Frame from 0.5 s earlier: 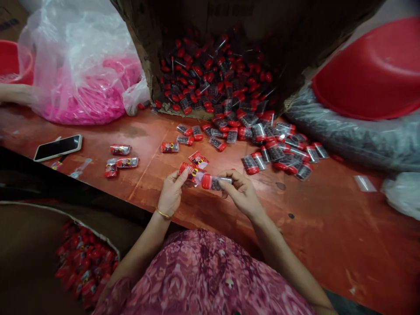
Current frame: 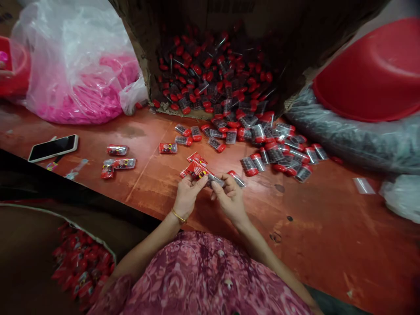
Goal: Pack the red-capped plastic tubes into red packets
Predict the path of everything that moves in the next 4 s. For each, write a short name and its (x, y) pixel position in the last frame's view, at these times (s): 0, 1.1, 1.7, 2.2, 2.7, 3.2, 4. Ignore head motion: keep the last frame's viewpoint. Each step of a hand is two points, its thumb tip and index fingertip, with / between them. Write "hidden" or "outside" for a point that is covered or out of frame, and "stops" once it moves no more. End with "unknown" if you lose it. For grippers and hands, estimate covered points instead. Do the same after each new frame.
red printed packet: (199, 173) (148, 169) stops
red-capped plastic tube: (211, 179) (148, 171) stops
red-capped plastic tube: (236, 179) (234, 177) (234, 177) (238, 178) (238, 178) (240, 183) (240, 193)
red printed packet: (191, 174) (191, 174) (194, 178) (207, 176) (213, 178) (213, 171) (219, 176)
left hand: (208, 176)/(205, 174) (154, 173)/(145, 178) (195, 176)/(193, 176) (205, 176)/(205, 176) (216, 182)/(212, 184) (214, 169)/(209, 174) (221, 171)/(218, 179)
right hand: (213, 182)/(213, 179) (232, 179)/(234, 178) (231, 181)/(232, 178) (214, 176)/(210, 175) (218, 181)/(213, 187) (239, 185)/(241, 185) (236, 195)/(239, 194)

